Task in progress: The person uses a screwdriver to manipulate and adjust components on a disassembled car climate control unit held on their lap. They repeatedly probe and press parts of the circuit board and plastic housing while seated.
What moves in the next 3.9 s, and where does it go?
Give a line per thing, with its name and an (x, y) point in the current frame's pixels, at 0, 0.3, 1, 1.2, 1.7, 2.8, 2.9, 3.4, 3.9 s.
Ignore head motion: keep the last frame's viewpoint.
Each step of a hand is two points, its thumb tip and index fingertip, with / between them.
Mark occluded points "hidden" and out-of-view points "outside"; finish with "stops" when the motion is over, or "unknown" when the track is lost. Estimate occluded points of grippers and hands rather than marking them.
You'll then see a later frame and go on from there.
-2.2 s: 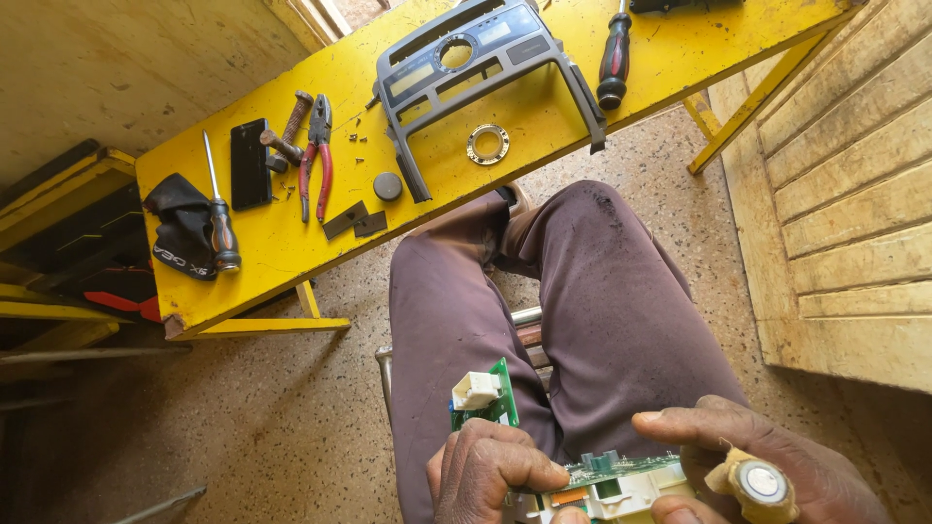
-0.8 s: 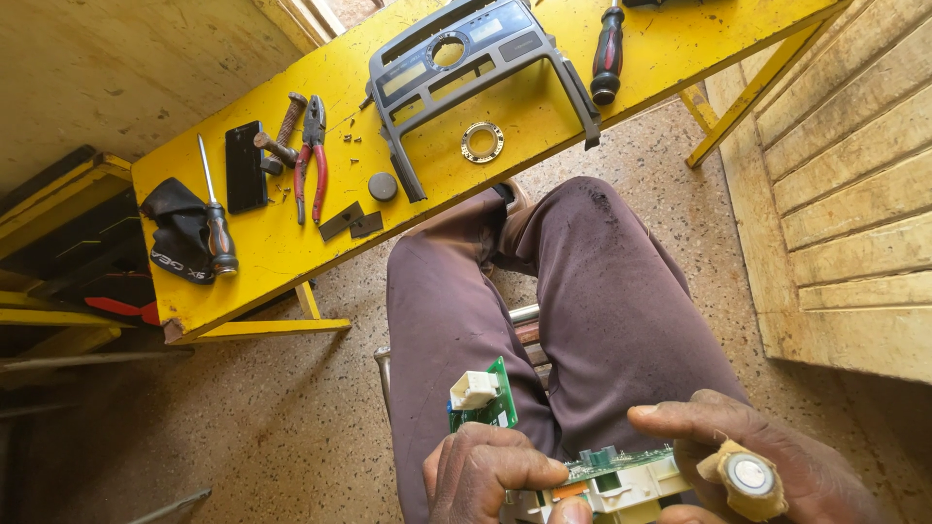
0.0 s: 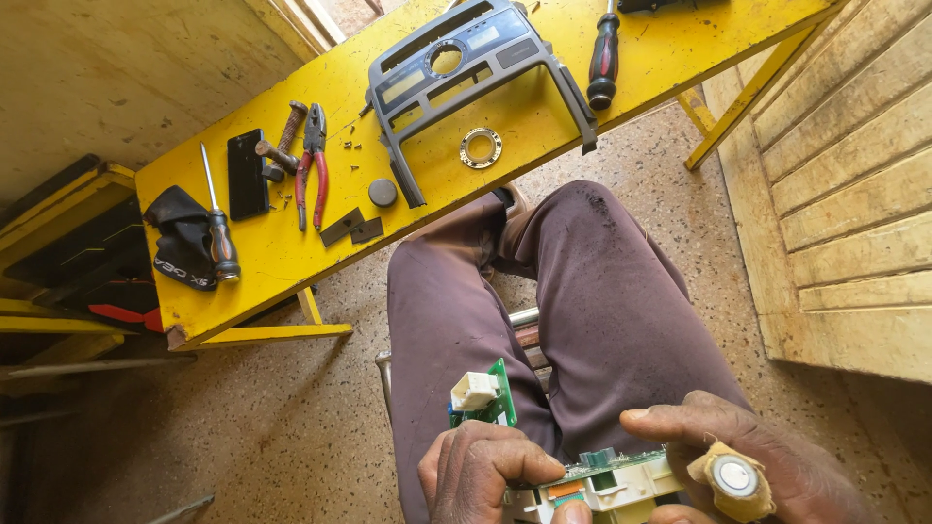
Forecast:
car climate control unit with circuit board: (597, 488) (596, 488) (595, 488) (581, 464) (578, 429) (529, 370) (520, 369) (520, 355) (512, 358)
clear screwdriver with tape-wrapped handle: (728, 480) (726, 480) (724, 477) (723, 431) (683, 304) (681, 278) (668, 282) (643, 281) (683, 281)
left hand: (584, 490)/(559, 484) (582, 494)/(558, 484) (574, 493)/(557, 479) (591, 496)/(559, 427) (489, 429)/(485, 358) (419, 328)/(458, 324) (413, 317)/(449, 317) (435, 302)/(454, 297) (429, 323)/(418, 306)
right hand: (652, 506)/(631, 412) (649, 505)/(627, 414) (644, 506)/(625, 411) (652, 442)/(636, 396) (640, 330)/(631, 337) (636, 296)/(633, 315) (619, 305)/(608, 307) (596, 302)/(609, 316) (643, 292)/(630, 316)

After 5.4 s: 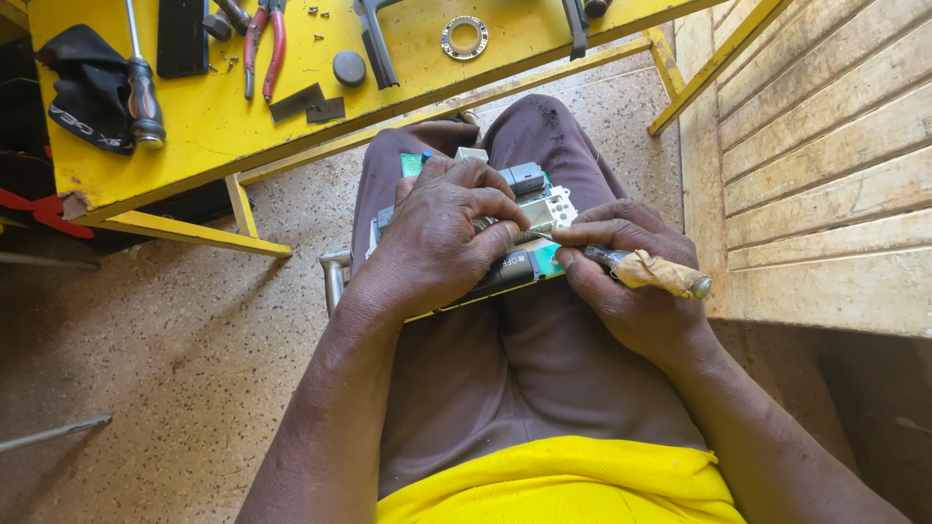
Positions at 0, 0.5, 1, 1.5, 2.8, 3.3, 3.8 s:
clear screwdriver with tape-wrapped handle: (626, 265) (629, 260) (626, 256) (633, 260) (617, 275) stops
right hand: (565, 246)/(558, 232) (566, 247)/(562, 240) (566, 244)/(562, 229) (566, 249)/(569, 238) (556, 258)/(572, 250) (555, 264)/(562, 259) (555, 259)/(561, 254)

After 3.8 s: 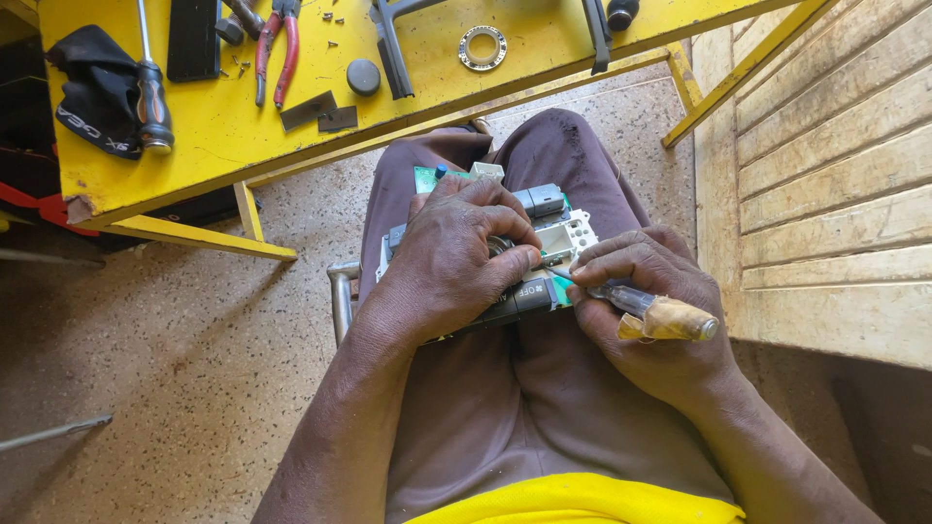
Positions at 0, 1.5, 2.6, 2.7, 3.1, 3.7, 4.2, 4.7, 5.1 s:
clear screwdriver with tape-wrapped handle: (641, 304) (638, 222) (651, 283) (651, 285) (650, 290) (652, 287) (654, 290) (655, 289) (649, 268)
left hand: (536, 255)/(539, 254) (531, 253)/(537, 259) (518, 253)/(544, 255) (519, 254)/(543, 257) (520, 261)/(539, 267) (511, 265)/(548, 270) stops
right hand: (577, 286)/(585, 283) (587, 249)/(584, 257) (594, 276)/(605, 257) (592, 279)/(610, 256) (587, 278)/(604, 265) (587, 276)/(604, 264) (587, 277)/(605, 263) (588, 275)/(609, 259) (592, 265)/(611, 245)

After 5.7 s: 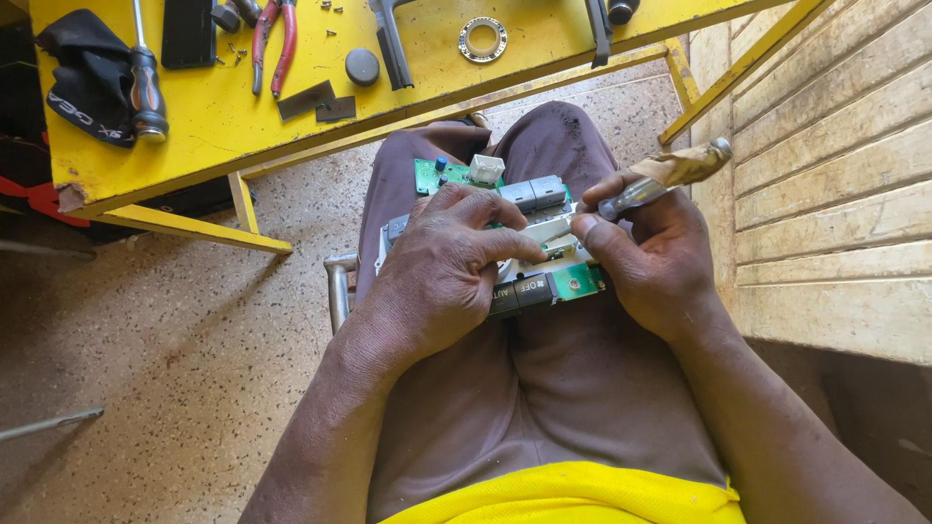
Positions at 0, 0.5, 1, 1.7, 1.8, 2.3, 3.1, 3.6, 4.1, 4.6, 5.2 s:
clear screwdriver with tape-wrapped handle: (641, 191) (633, 190) (634, 197) (628, 198) (630, 199) (636, 200) (656, 203) (646, 204) (644, 206) (645, 208) (657, 200)
left hand: (496, 261)/(546, 259) (475, 271)/(541, 260) (481, 264)/(541, 260) (483, 268)/(542, 259) (483, 269)/(546, 258) (491, 270)/(540, 241) (494, 274)/(536, 256) (492, 273)/(537, 258) (491, 274)/(542, 255) (494, 275)/(542, 255) (492, 272)/(537, 244)
right hand: (581, 220)/(591, 202) (576, 223)/(588, 204) (578, 232)/(584, 215) (575, 232)/(580, 218) (575, 235)/(582, 219) (578, 233)/(586, 217) (590, 225)/(600, 216) (584, 231)/(593, 220) (585, 231)/(594, 220) (585, 235)/(592, 225) (591, 225)/(606, 213)

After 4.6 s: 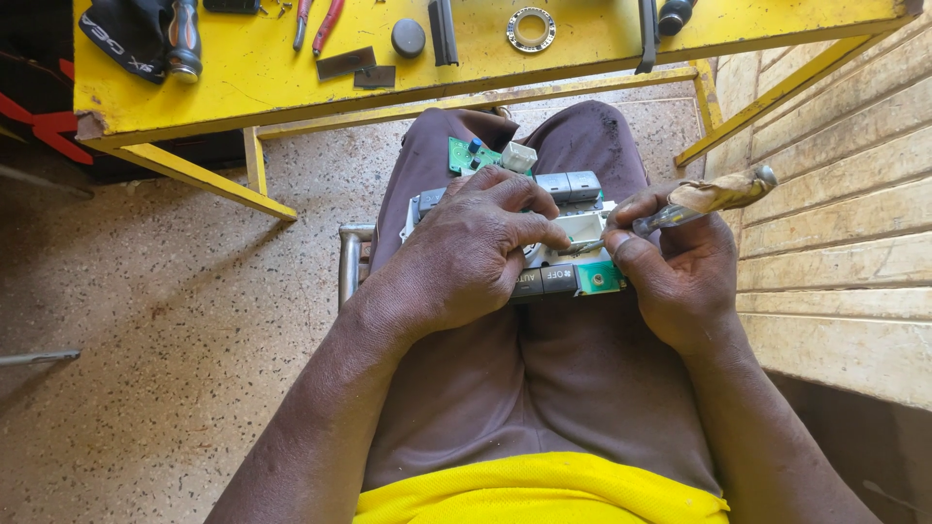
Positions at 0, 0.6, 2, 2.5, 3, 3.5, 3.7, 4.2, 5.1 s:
clear screwdriver with tape-wrapped handle: (677, 213) (691, 207) (662, 204) (665, 202) (691, 208) (674, 282) (665, 308) (660, 295) (657, 282)
left hand: (520, 258)/(571, 245) (518, 255)/(569, 234) (521, 253)/(565, 246) (525, 251)/(565, 241) (531, 242)/(572, 237) (541, 247)/(585, 246) stops
right hand: (613, 233)/(622, 223) (621, 224)/(638, 213) (602, 228)/(613, 215) (604, 227)/(616, 214) (624, 229)/(635, 215) (609, 267)/(635, 262) (610, 277)/(632, 283) (607, 265)/(626, 266) (609, 269)/(629, 253)

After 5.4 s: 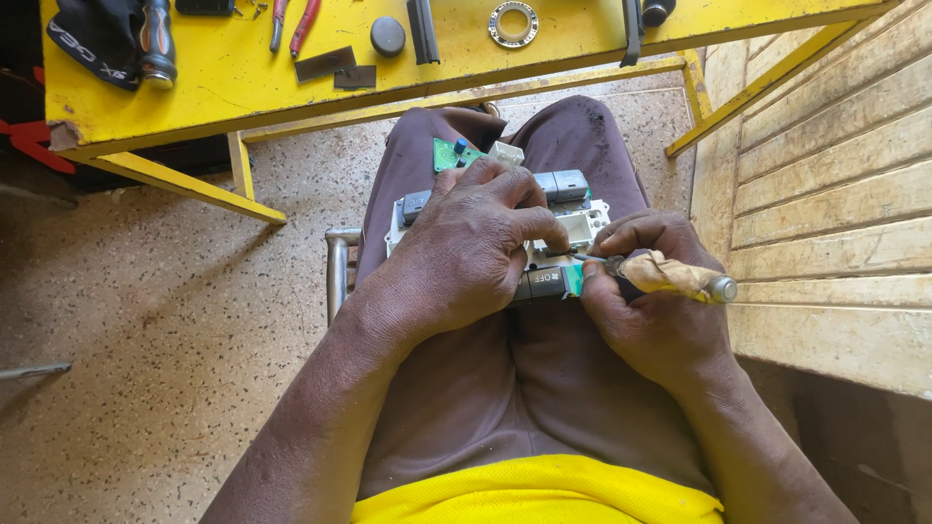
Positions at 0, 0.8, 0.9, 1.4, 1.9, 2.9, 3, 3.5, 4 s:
clear screwdriver with tape-wrapped handle: (641, 271) (693, 253) (691, 262) (663, 287) (669, 288) (662, 297) stops
left hand: (523, 252)/(566, 249) (527, 251)/(563, 246) (529, 252)/(559, 246) (550, 245)/(566, 243) (546, 246)/(564, 243) (538, 245)/(569, 243) stops
right hand: (598, 266)/(615, 248) (623, 256)/(657, 232) (623, 259)/(660, 241) (601, 264)/(633, 260) (608, 267)/(640, 263) stops

